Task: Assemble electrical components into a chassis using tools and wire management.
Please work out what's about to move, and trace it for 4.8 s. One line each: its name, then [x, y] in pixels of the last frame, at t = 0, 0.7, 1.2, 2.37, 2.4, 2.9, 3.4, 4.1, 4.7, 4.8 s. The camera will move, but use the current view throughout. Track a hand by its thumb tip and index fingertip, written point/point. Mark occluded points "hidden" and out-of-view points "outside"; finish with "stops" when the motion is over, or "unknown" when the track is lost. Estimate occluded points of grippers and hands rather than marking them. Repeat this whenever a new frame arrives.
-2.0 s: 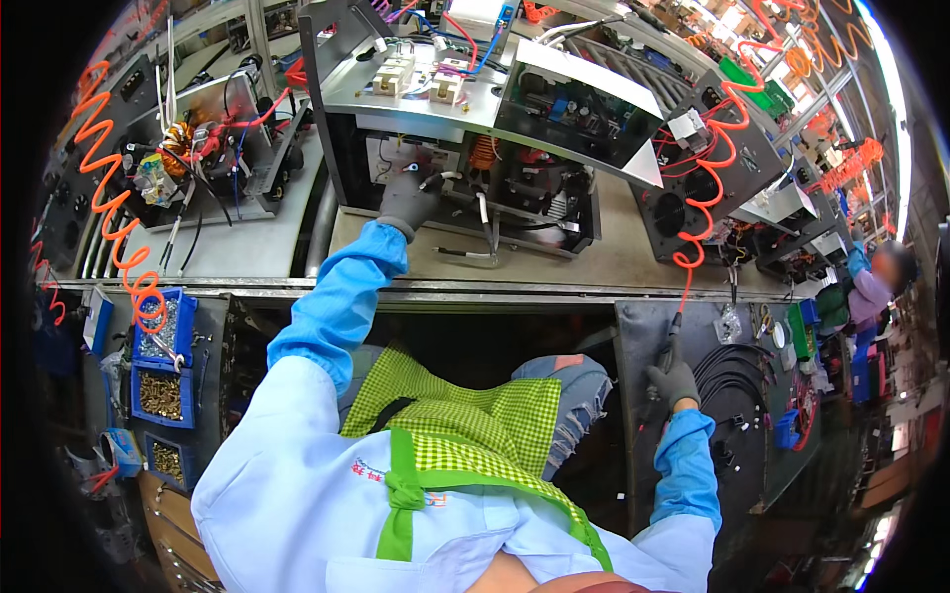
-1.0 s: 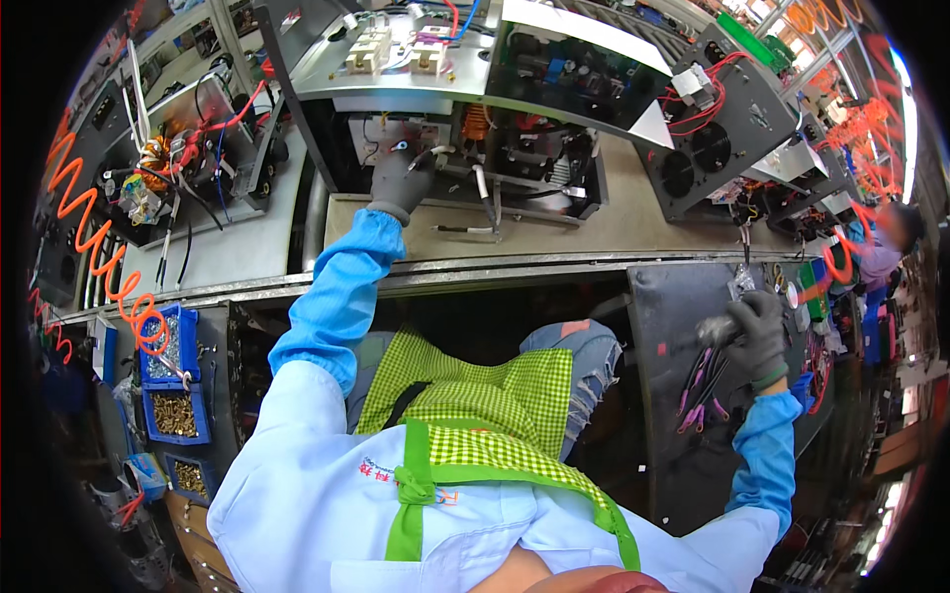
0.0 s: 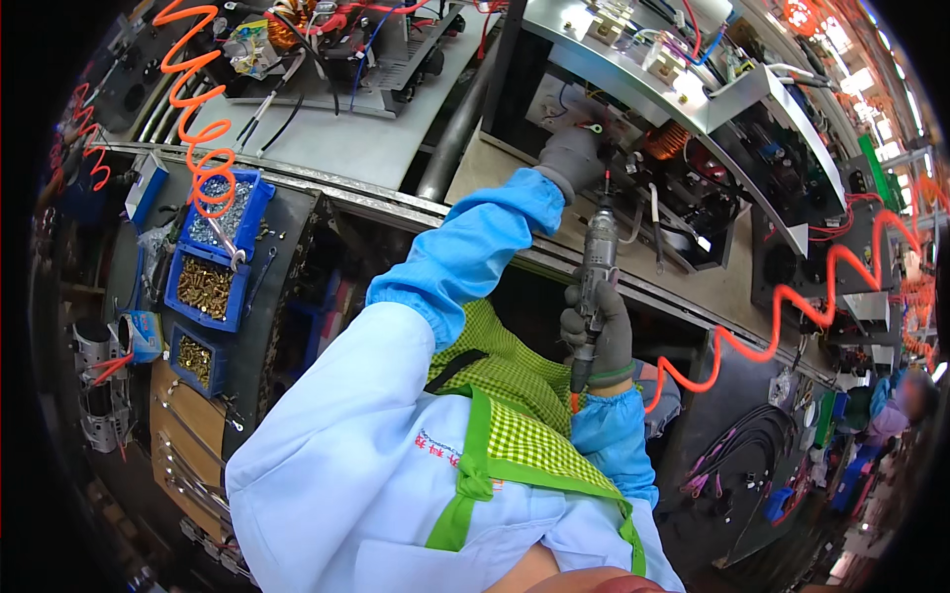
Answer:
silver pneumatic screwdriver: [597, 277] [568, 259] [607, 341] [625, 346] [626, 349] [641, 363] [642, 371] [583, 351] [590, 347] [602, 348]
wire with ring terminal: [603, 133] [601, 132] [610, 155] hidden hidden hidden hidden hidden hidden hidden
left hand: [611, 156]/[601, 145] [602, 158]/[594, 151] [598, 192]/[592, 182] [642, 267]/[636, 258] [648, 261]/[640, 255] [650, 260]/[660, 251] [632, 260]/[646, 253] [566, 199]/[584, 214] [591, 201]/[604, 223] [596, 196]/[611, 217]
right hand: [603, 284]/[580, 275] [585, 259]/[553, 255] [601, 370]/[586, 347] [628, 359]/[612, 346] [628, 362]/[612, 348] [644, 376]/[629, 365] [639, 393]/[629, 376] [577, 400]/[570, 372] [605, 382]/[567, 358] [611, 385]/[578, 355]

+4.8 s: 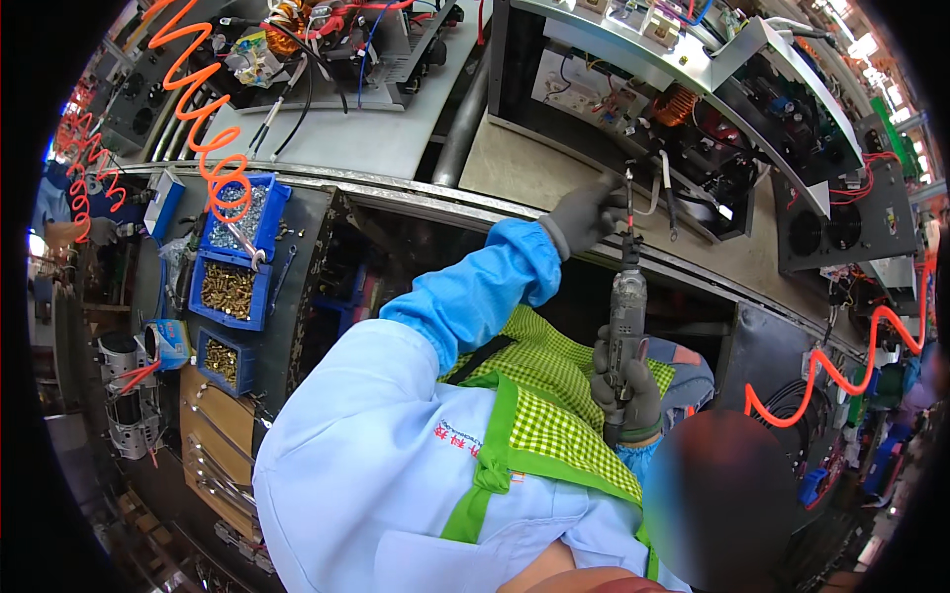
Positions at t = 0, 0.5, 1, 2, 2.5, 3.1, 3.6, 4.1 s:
silver pneumatic screwdriver: [626, 323] [623, 319] [622, 309] [614, 253] [586, 241] [584, 237] [587, 239] [603, 245]
left hand: [610, 169]/[627, 190] [624, 131]/[636, 133] [634, 132]/[642, 129] [633, 135]/[638, 132] [637, 135]/[631, 130] [632, 146]/[630, 136] [605, 160]/[616, 183] [621, 162]/[626, 164]
right hand: [638, 361]/[603, 332] [627, 364]/[604, 335] [633, 350]/[605, 328] [622, 266]/[596, 261] [600, 245]/[571, 241] [600, 237]/[566, 241] [600, 237]/[571, 234] [618, 244]/[582, 239]

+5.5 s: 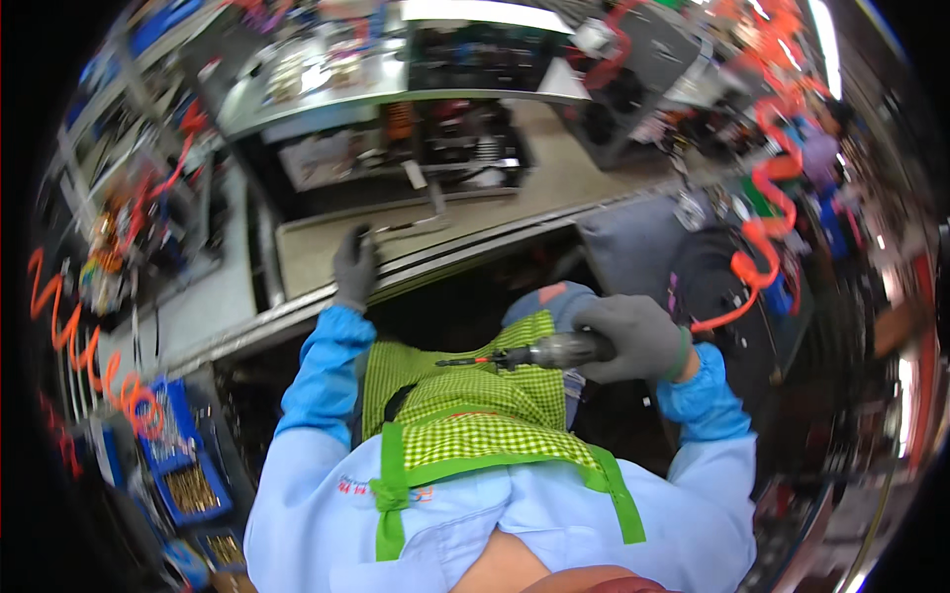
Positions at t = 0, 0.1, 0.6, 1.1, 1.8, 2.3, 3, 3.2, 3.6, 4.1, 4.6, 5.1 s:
silver pneumatic screwdriver: [561, 351] [586, 348] [702, 271] [679, 305] [696, 292] [702, 305] [697, 301] [697, 301] [697, 301] [697, 301] [697, 301] hidden
left hand: [370, 238]/[369, 227] [365, 239]/[366, 228] [367, 241]/[368, 233] [366, 242]/[369, 233] [359, 240]/[361, 232] [364, 232]/[364, 223] [386, 255]/[381, 244] [401, 256]/[396, 241] [403, 258]/[396, 244] [387, 274]/[381, 254] [381, 274]/[379, 256] [404, 263]/[395, 250]
right hand: [592, 361]/[587, 327] [616, 359]/[605, 330] [692, 305]/[684, 300] [686, 333]/[679, 327] [696, 298]/[696, 283] [688, 288]/[689, 271] [563, 295]/[569, 281] [493, 316]/[494, 300] [474, 306]/[473, 291] [500, 160]/[512, 142] [514, 138]/[513, 118] [481, 217]/[485, 199]

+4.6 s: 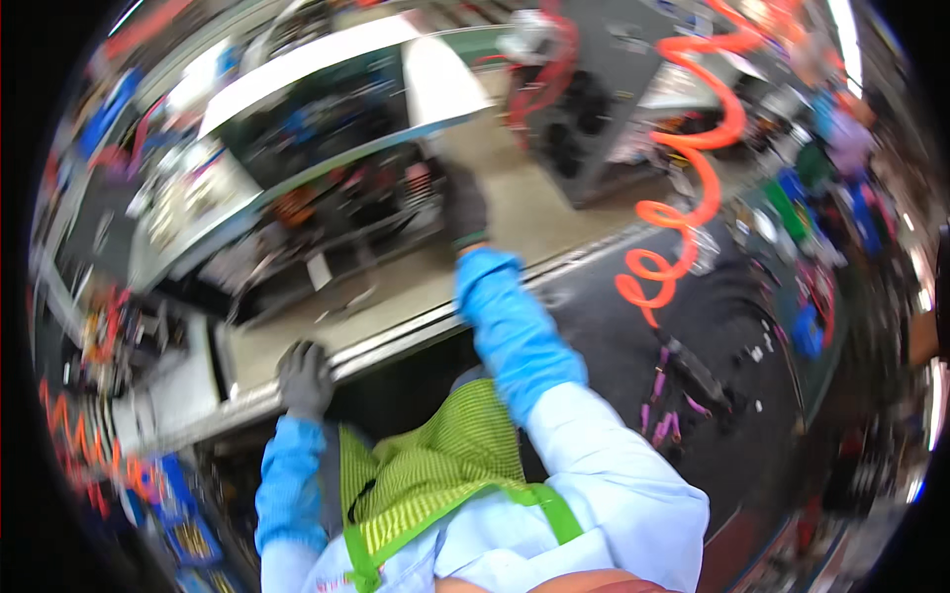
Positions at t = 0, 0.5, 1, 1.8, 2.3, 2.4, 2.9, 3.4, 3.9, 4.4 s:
dark pneumatic driver: hidden hidden [168, 524] [168, 524] [168, 524] [168, 524] [168, 524] [168, 524] [169, 518] [149, 532]
left hand: [320, 364]/[316, 347] [339, 354]/[328, 341] [345, 349]/[334, 341] [356, 367]/[341, 350] [411, 438]/[410, 429] [407, 435]/[408, 427] [408, 441]/[406, 434] [182, 509]/[171, 500] [184, 544]/[167, 532] [170, 547]/[158, 550]
right hand: [449, 187]/[443, 164] [415, 294]/[418, 272] [420, 292]/[425, 272] [422, 276]/[427, 263] [418, 258]/[427, 246] [417, 253]/[427, 242] [427, 245]/[431, 223] stops

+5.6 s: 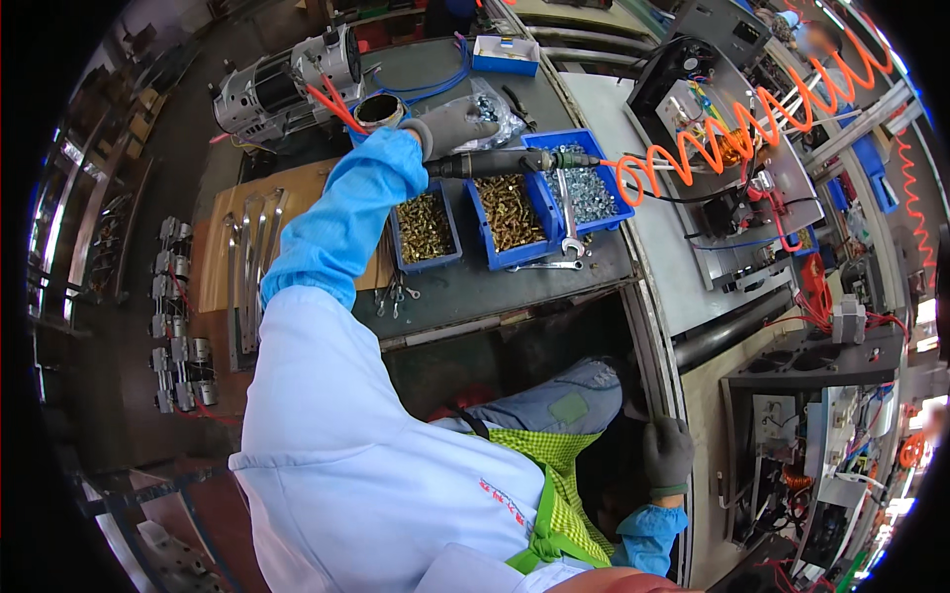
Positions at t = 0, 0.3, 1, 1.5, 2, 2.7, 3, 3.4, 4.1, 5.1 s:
dark pneumatic driver: [497, 162] [497, 162] [497, 162] [497, 162] [497, 162] [497, 162] [500, 157] [500, 142] [470, 75] [472, 100]
clear plastic bag of small parts: [490, 119] [485, 116] [485, 98] [478, 108] [494, 107] [488, 116] stops
large blue bin of brass bolts: [509, 211] [509, 211] [509, 211] [509, 211] [509, 211] [509, 211] [509, 211] [509, 211] [509, 211] [503, 241]
left hand: [504, 129]/[483, 108] [474, 148]/[472, 114] [486, 71]/[474, 60] [466, 58]/[442, 62] [468, 90]/[461, 84] [452, 60]/[435, 52] [489, 176]/[486, 146] [489, 168]/[482, 137] [461, 94]/[446, 86] [516, 163]/[507, 147]
right hand: [655, 427]/[659, 422] [654, 447]/[659, 441] [654, 464]/[659, 460] [644, 476]/[650, 472] [636, 478]/[641, 475] [633, 477]/[637, 473] [616, 475]/[621, 471] [612, 478]/[618, 473] [622, 490]/[627, 486] [523, 337]/[547, 296]

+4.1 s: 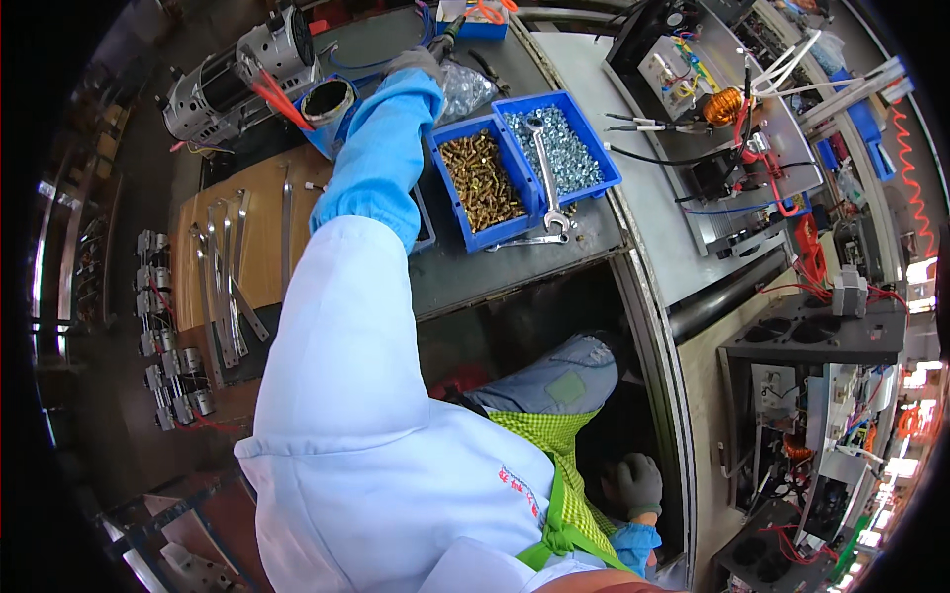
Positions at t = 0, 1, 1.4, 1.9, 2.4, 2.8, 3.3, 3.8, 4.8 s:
dark pneumatic driver: [439, 44] [441, 71] [441, 71] [441, 71] [441, 71] [441, 71] [445, 67] [449, 64] [436, 69]
large blue bin of brass bolts: [481, 181] [484, 221] stops
left hand: [431, 66]/[414, 59] [494, 135]/[483, 118] [493, 154]/[485, 115] [472, 147]/[480, 130] [472, 125]/[474, 114] [488, 150]/[484, 128] [443, 77]/[426, 82] [447, 89]/[438, 101] [614, 116]/[614, 114]
right hand: [624, 466]/[628, 461] [512, 322]/[536, 275] [547, 364]/[559, 330] [562, 394]/[571, 368] [565, 408]/[571, 388] [560, 404]/[563, 388] [563, 409]/[566, 396] [573, 423]/[576, 411] [574, 435]/[578, 423]

